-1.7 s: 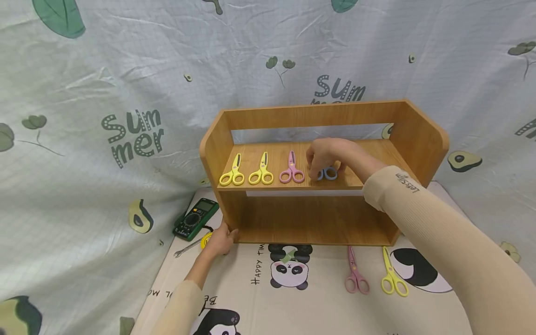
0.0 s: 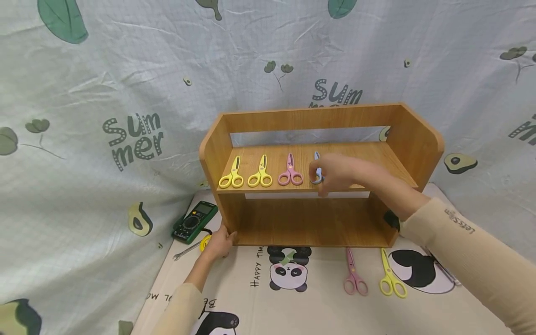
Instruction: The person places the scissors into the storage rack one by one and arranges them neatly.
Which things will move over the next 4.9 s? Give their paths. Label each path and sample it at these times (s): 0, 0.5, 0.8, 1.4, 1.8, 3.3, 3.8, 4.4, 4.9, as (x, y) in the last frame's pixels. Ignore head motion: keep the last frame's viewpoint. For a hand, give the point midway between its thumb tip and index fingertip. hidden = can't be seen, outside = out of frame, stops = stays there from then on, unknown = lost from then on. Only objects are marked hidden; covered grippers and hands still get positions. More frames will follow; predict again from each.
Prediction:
right hand: (313, 190) (333, 249) (341, 273) (341, 282) (342, 284) (339, 287) stops

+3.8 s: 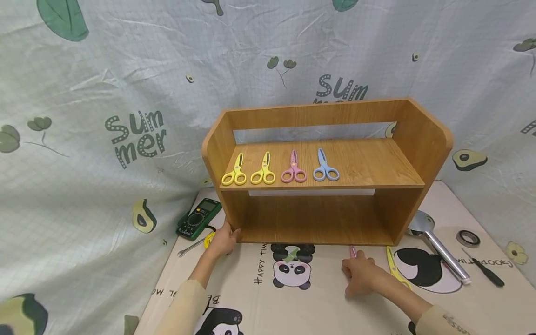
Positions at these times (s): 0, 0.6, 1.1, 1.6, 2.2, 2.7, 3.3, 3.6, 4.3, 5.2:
pink scissors: (357, 272) (354, 273) (353, 270) (356, 254) (362, 213) (361, 174) (357, 167) stops
right hand: (343, 287) (342, 288) (341, 288) (348, 274) (357, 235) (351, 188) (339, 173) (342, 171) stops

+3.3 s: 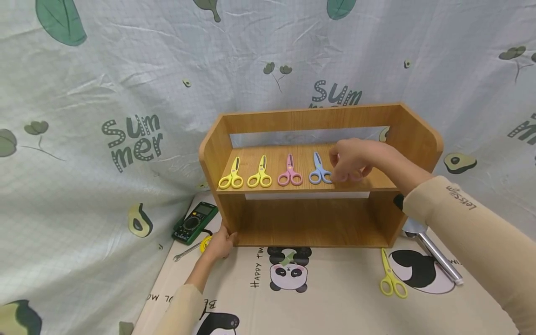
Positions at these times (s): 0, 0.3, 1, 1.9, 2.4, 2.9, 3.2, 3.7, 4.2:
right hand: (335, 175) (338, 174) (337, 176) (340, 177) (341, 174) (355, 230) (363, 260) (376, 284) (376, 289)

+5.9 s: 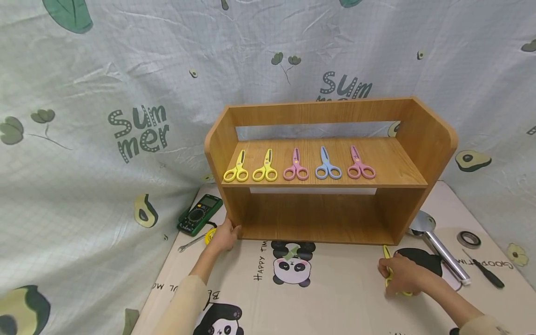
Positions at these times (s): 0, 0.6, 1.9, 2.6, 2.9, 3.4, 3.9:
yellow scissors: (393, 274) (387, 270) (399, 191) (401, 158) (397, 160) stops
right hand: (382, 285) (378, 283) (391, 205) (383, 169) (380, 170) stops

